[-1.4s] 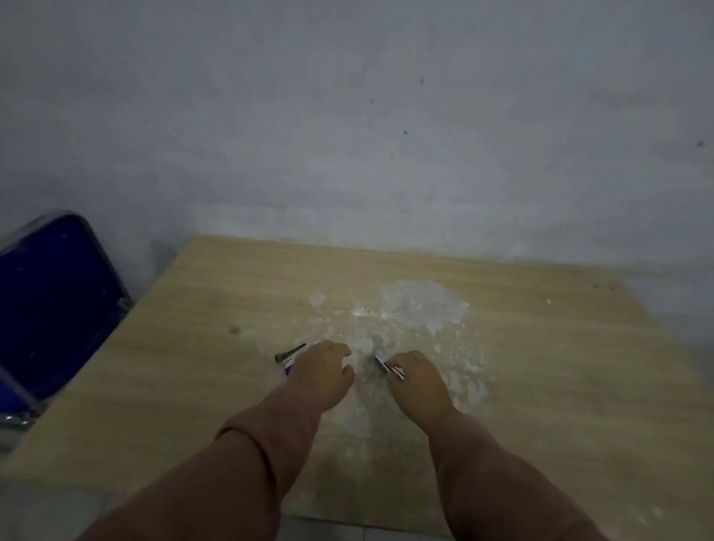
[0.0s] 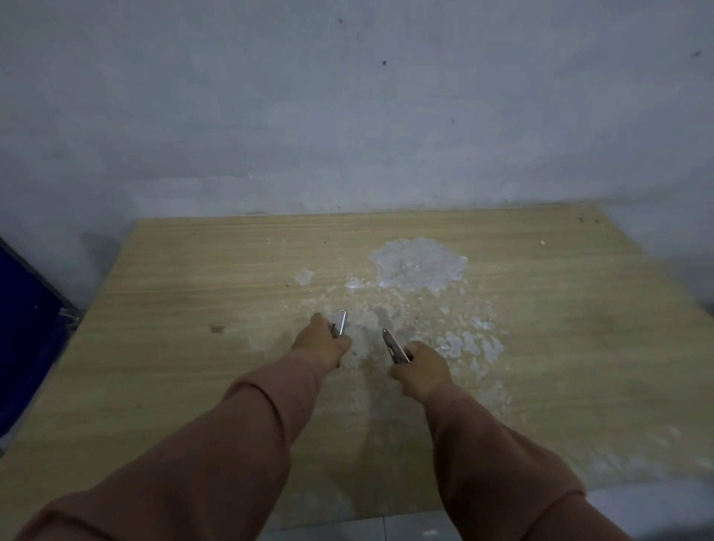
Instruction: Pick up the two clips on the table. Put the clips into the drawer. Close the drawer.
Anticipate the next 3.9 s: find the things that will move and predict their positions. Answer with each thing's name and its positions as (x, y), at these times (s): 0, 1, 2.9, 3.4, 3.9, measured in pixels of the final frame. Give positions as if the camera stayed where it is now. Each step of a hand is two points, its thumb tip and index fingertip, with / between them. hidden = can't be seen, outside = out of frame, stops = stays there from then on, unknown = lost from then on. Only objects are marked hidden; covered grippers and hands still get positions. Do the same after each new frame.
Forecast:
metal clip with purple end: (339, 326) outside outside outside hidden
silver metal clip: (395, 348) outside outside outside hidden
white drawer: (653, 509) (653, 509) (666, 494) (684, 476) (704, 458)
left hand: (346, 337)/(331, 335) (666, 491)/(678, 492) (643, 466)/(617, 418) (635, 463)/(606, 418) (634, 462)/(603, 417)
right hand: (391, 369)/(398, 362) (704, 517)/(704, 520) (689, 536)/(684, 539) unknown

